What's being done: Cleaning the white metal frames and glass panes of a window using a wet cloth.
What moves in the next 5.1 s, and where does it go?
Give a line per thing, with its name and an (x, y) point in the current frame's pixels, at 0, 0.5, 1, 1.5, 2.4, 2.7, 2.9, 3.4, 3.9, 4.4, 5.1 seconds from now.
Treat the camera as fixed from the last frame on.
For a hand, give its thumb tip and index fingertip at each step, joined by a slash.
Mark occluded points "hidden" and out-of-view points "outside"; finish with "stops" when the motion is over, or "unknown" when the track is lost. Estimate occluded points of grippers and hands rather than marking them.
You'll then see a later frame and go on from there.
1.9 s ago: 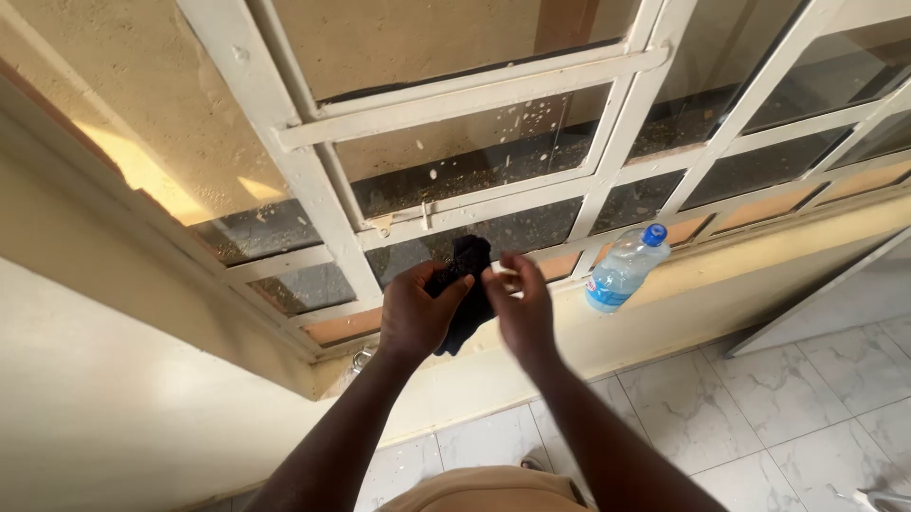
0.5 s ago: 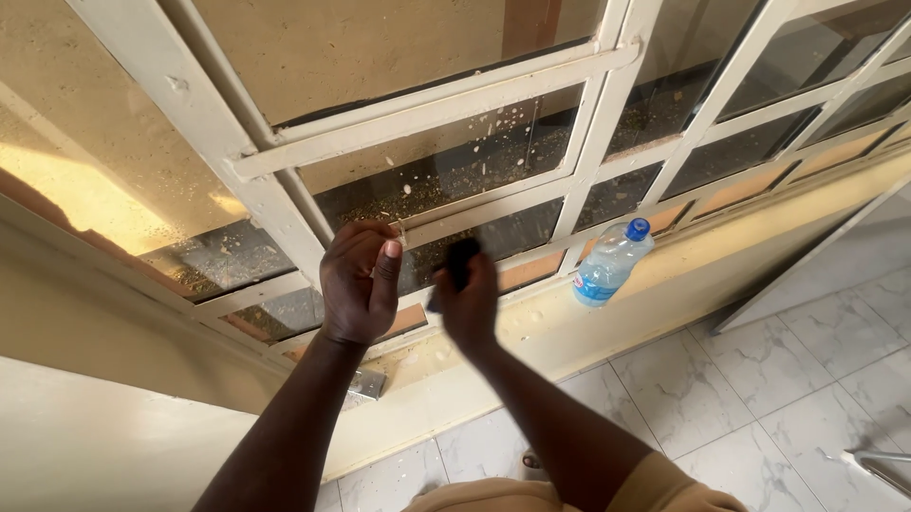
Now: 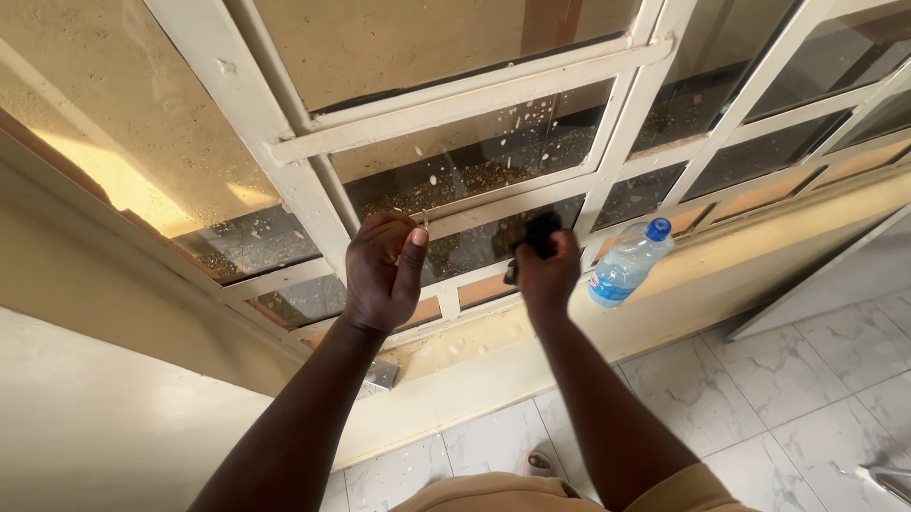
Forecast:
dark cleaning cloth: (538, 238) (424, 287) (493, 257) (388, 291) (401, 303) (390, 316) (403, 304) (458, 294) (500, 289) (514, 291) (477, 308)
left hand: (418, 227)/(408, 272) (408, 222)/(404, 270) (404, 218)/(410, 272) (381, 213)/(404, 256) (403, 222)/(405, 274) (405, 214)/(411, 268) (411, 211)/(415, 264) (437, 234)/(416, 270) (451, 235)/(427, 263) stops
right hand: (523, 249)/(539, 243) (412, 298)/(418, 292) (500, 264)/(507, 247) (393, 308)/(390, 294) (402, 327)/(396, 309) (409, 330)/(398, 316) (420, 320)/(411, 298) (465, 296)/(469, 286) (506, 283)/(522, 276) (521, 283)/(535, 277) (481, 303)/(493, 293)

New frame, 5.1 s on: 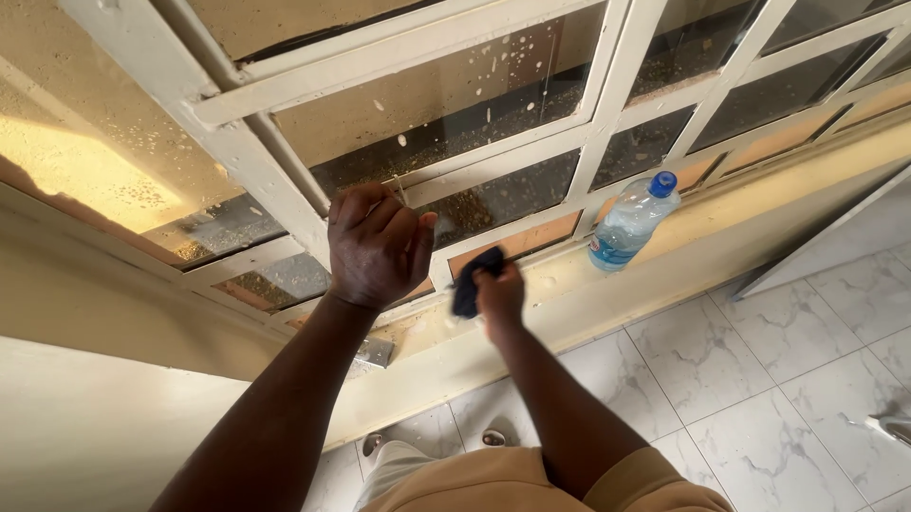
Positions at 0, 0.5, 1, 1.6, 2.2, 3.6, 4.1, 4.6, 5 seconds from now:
dark cleaning cloth: (473, 280) (495, 280) (495, 283) (532, 269) (530, 261) (468, 277) (511, 263) (548, 252) (545, 261)
right hand: (475, 275)/(489, 265) (516, 267)/(522, 267) (518, 263)/(523, 267) (553, 243)/(558, 248) (549, 238)/(556, 238) (480, 268)/(489, 261) (528, 250)/(537, 245) (569, 237)/(577, 232) (562, 242)/(571, 242)

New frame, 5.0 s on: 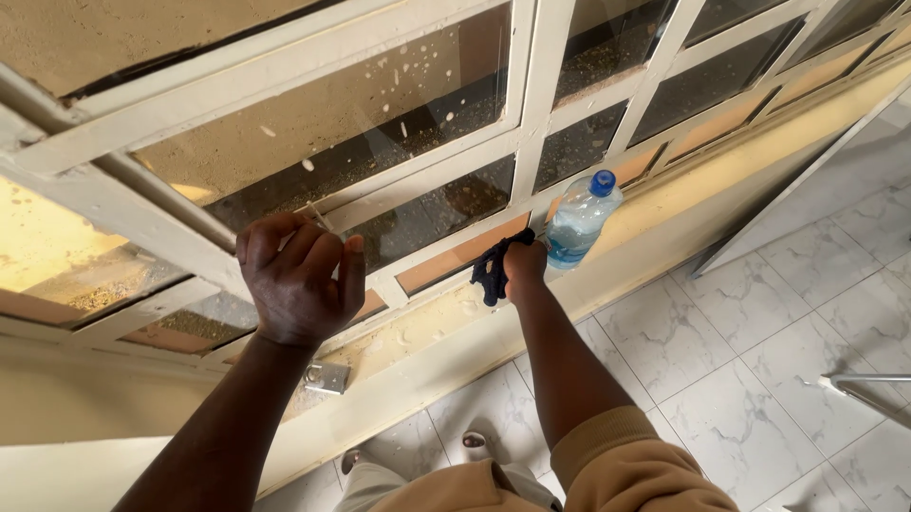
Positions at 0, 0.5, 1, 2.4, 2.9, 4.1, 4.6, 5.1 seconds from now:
dark cleaning cloth: (495, 265) (469, 281) (418, 310) (384, 345) (376, 361) (332, 405) (221, 397) (209, 385)
left hand: (357, 233)/(338, 266) (356, 234)/(338, 265) (349, 236)/(336, 265) (403, 339)/(390, 272) (359, 299)/(368, 269) (281, 354)/(291, 321) (217, 340)/(249, 310) (213, 347)/(239, 299)
right hand: (510, 244)/(520, 242) (485, 258)/(490, 257) (430, 280)/(431, 284) (415, 334)/(379, 287) (373, 349)/(372, 280) (333, 355)/(335, 309) (185, 498)/(128, 390) (224, 391)/(228, 336)

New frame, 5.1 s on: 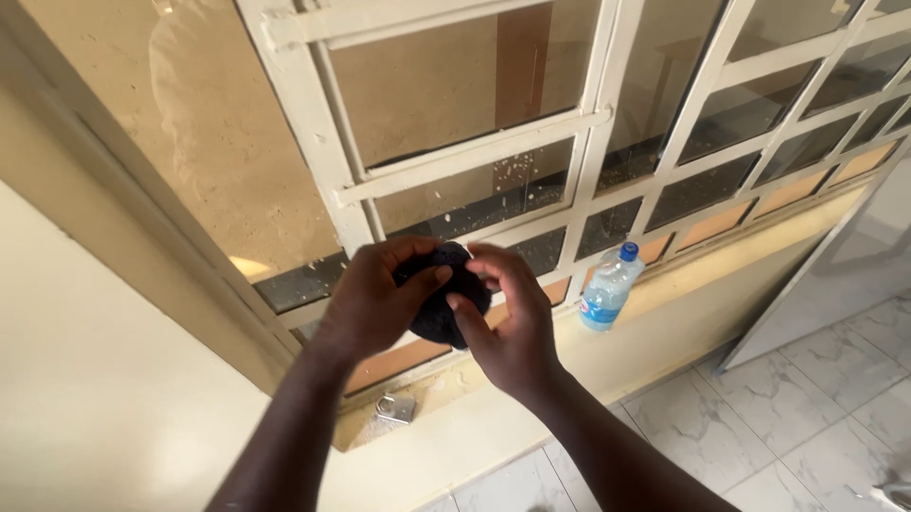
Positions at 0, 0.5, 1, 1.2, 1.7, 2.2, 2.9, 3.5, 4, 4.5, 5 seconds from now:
dark cleaning cloth: (441, 296) (495, 310) (490, 306) (492, 308) (470, 215) (408, 235) (393, 238) (356, 273) (350, 320) (360, 311) (365, 322)
left hand: (447, 275)/(453, 258) (477, 265)/(488, 246) (470, 258)/(480, 238) (449, 233)/(453, 222) (356, 184)/(361, 178) (356, 184)/(366, 177) (353, 182)/(358, 168) (330, 191)/(343, 175) (324, 191)/(340, 183) (341, 204)/(344, 186) (354, 213)/(357, 204)
right hand: (452, 297)/(465, 262) (499, 318)/(494, 284) (516, 297)/(487, 271) (506, 293)/(486, 268) (453, 233)/(469, 209) (415, 256)/(408, 237) (407, 259)/(396, 241) (370, 296)/(355, 270) (358, 297)/(349, 274) (361, 290)/(361, 269) (364, 299)/(362, 283)

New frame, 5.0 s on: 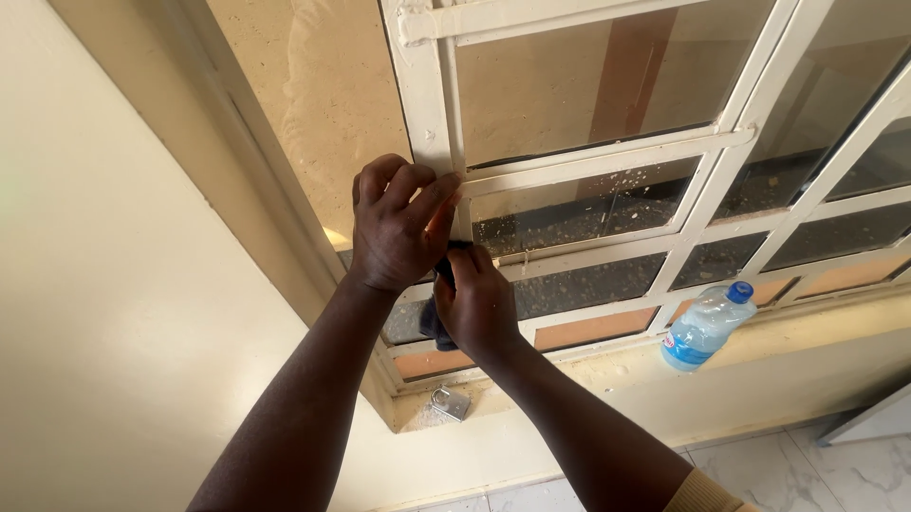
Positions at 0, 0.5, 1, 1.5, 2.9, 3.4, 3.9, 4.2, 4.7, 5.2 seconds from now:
dark cleaning cloth: (440, 299) (439, 317) (491, 314) (543, 300) (539, 301) (550, 293) (539, 273) (561, 260) (550, 267) (561, 275)
left hand: (453, 188)/(458, 179) (458, 198)/(461, 178) (486, 195)/(479, 182) (481, 184)/(477, 186) (481, 183)/(473, 178) (478, 185)/(474, 180) (482, 178)/(473, 175) (478, 183)/(473, 173) (484, 184)/(482, 178) (485, 185)/(483, 180)
right hand: (443, 275)/(444, 259) (444, 312)/(445, 299) (489, 301)/(497, 300) (547, 290)/(555, 282) (542, 281)/(543, 261) (554, 266)/(554, 250) (541, 271)/(541, 253) (570, 267)/(565, 249) (551, 275)/(548, 254) (563, 278)/(556, 261)

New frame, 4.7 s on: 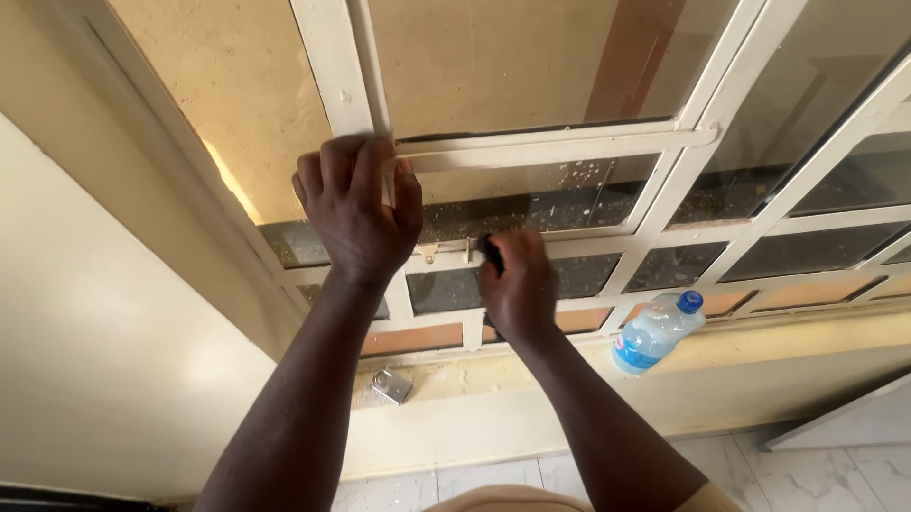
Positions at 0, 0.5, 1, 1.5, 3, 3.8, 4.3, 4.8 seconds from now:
dark cleaning cloth: (490, 256) (499, 266) (527, 267) (539, 289) (519, 316) (543, 333) (554, 338) (558, 345)
plastic bottle with blue cap: (656, 333) (656, 333) (656, 333) (656, 333) (656, 333) (663, 335) (646, 342) (599, 331)
left hand: (403, 161)/(398, 155) (404, 162)/(399, 157) (399, 159)/(394, 157) (397, 159)/(396, 156) (545, 296)/(530, 282) (564, 308)/(549, 300) (578, 313)/(559, 306) (580, 321)/(564, 314)
right hand: (491, 264)/(488, 242) (501, 268)/(495, 250) (528, 264)/(526, 244) (547, 264)/(545, 244) (640, 312)/(640, 312) (717, 326)/(690, 326) (671, 341)/(670, 361) (627, 331)/(622, 338)

